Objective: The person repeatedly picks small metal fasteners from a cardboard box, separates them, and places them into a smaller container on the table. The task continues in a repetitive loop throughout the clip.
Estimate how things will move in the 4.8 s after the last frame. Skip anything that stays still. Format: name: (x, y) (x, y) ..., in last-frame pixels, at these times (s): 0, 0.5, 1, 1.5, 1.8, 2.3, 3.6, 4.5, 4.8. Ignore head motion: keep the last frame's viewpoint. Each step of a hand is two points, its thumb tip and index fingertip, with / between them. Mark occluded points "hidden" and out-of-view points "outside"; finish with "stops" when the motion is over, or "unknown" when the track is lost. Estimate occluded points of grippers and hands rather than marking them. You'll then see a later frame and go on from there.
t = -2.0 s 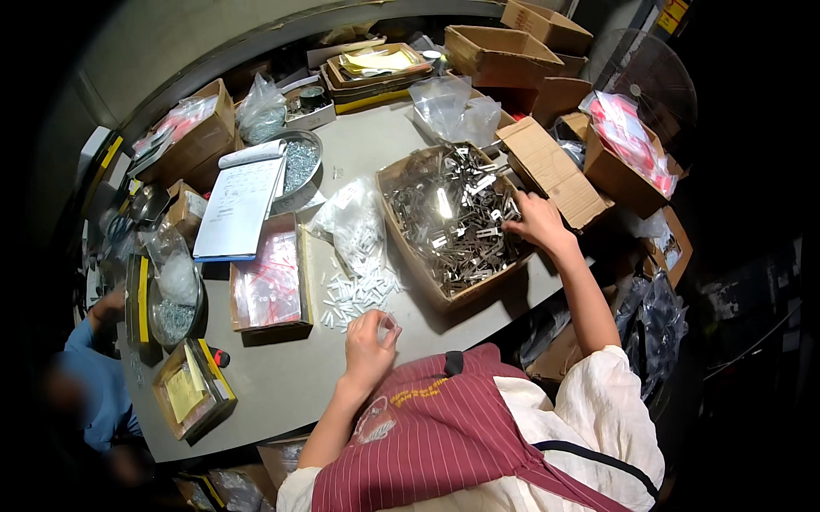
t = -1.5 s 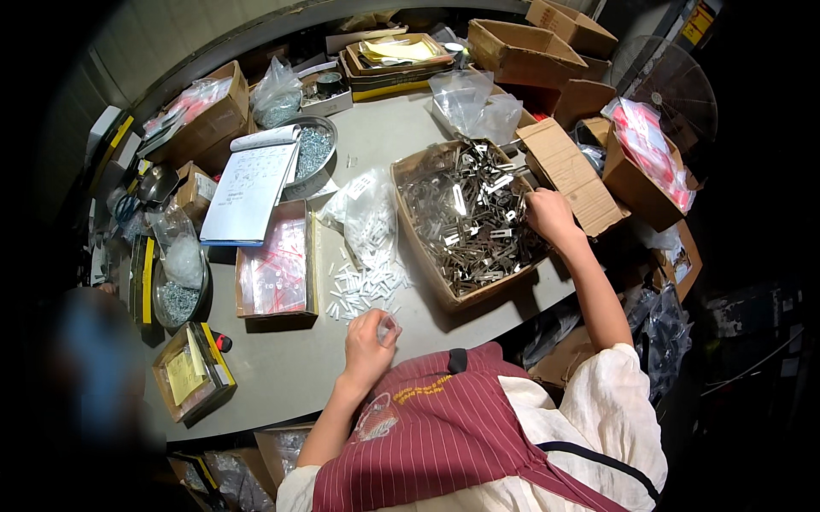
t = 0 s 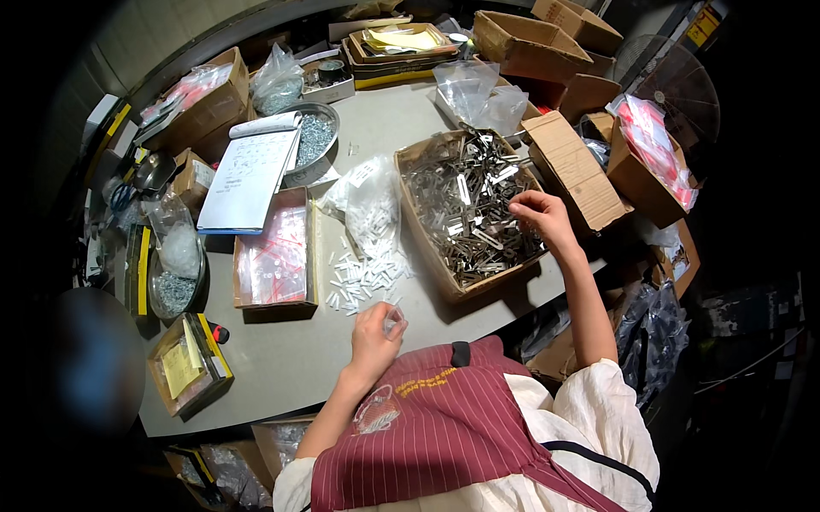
small clear zip bag: (392, 320) (391, 322) (392, 323) (392, 323) (394, 318) (404, 326) (301, 340) hidden hidden
small dark metal fastener: hidden hidden hidden (497, 243) (493, 244) (407, 323) hidden hidden hidden
left hand: (403, 324)/(394, 319) (402, 324)/(393, 318) (403, 323)/(396, 318) (403, 322)/(396, 317) (407, 318)/(400, 309) (412, 323)/(404, 312) (301, 336)/(298, 334) (257, 397)/(270, 404) (267, 374)/(274, 374)
right hand: (511, 206)/(511, 206) (501, 231)/(498, 226) (504, 236)/(504, 233) (501, 249)/(505, 241) (490, 246)/(497, 245) (417, 327)/(422, 315) (312, 341)/(311, 330) (302, 238)/(300, 230) (306, 241)/(303, 236)

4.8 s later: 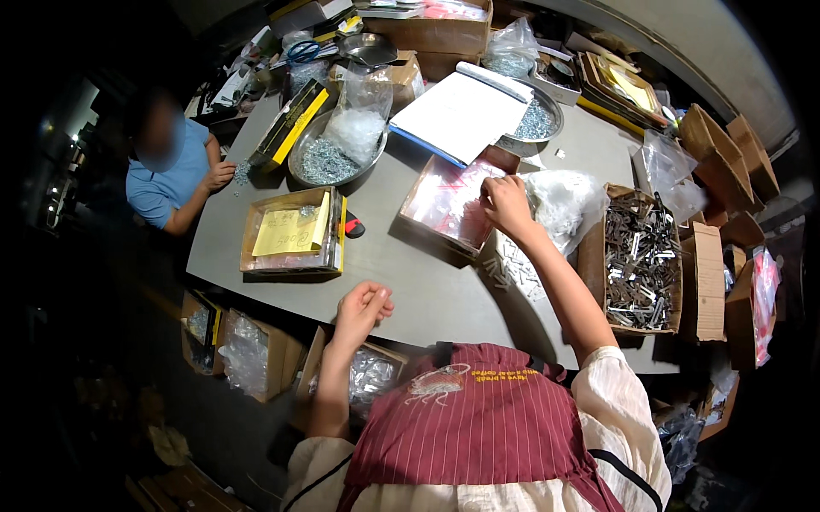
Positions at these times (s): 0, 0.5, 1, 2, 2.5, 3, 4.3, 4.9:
small clear zip bag: (479, 205) (477, 205) (490, 268) (492, 296) (522, 301) (544, 304) stops
white plastic wall plugs: hidden hidden hidden (499, 290) (533, 298) hidden hidden hidden
left hand: (384, 291)/(388, 294) (437, 244)/(438, 222) (483, 278)/(479, 265) (491, 287)/(484, 281) (523, 308)/(511, 297) (539, 312)/(547, 289) (548, 316)/(549, 303) (547, 312)/(547, 299)
right hand: (487, 201)/(486, 194) (495, 207)/(490, 200) (503, 269)/(511, 255) (505, 303)/(510, 296) (537, 304)/(539, 290) (559, 336)/(544, 312) (652, 282)/(651, 285) (665, 282)/(663, 280)

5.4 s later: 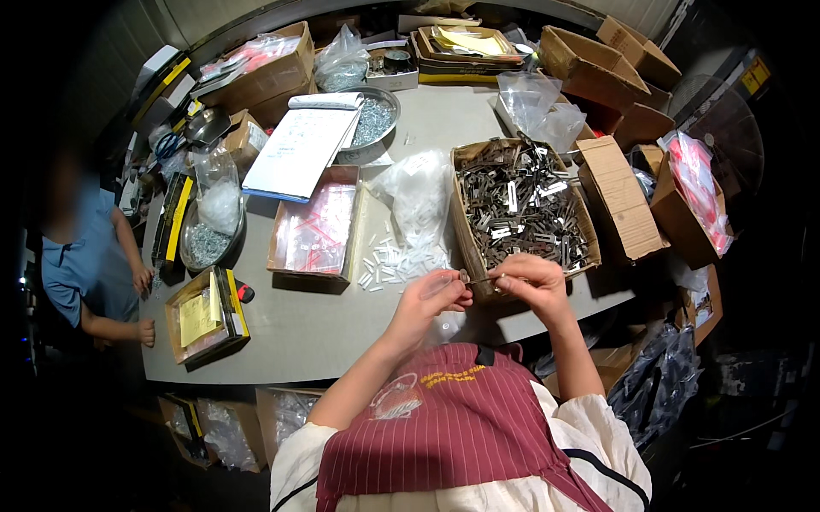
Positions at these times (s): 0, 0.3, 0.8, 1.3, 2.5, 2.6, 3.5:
small clear zip bag: (447, 292) (441, 304) (427, 306) (400, 305) (378, 319) stops
left hand: (460, 286)/(465, 278) (457, 297)/(457, 287) (446, 300)/(443, 289) (405, 313)/(393, 285) (420, 424)/(421, 413) (422, 425)/(423, 411) (367, 453)/(377, 447)
right hand: (503, 283)/(495, 276) (534, 264)/(530, 253) (525, 276)/(524, 254) (464, 317)/(453, 297) (445, 401)/(438, 402) (447, 400)/(440, 399) (476, 338)/(470, 344)

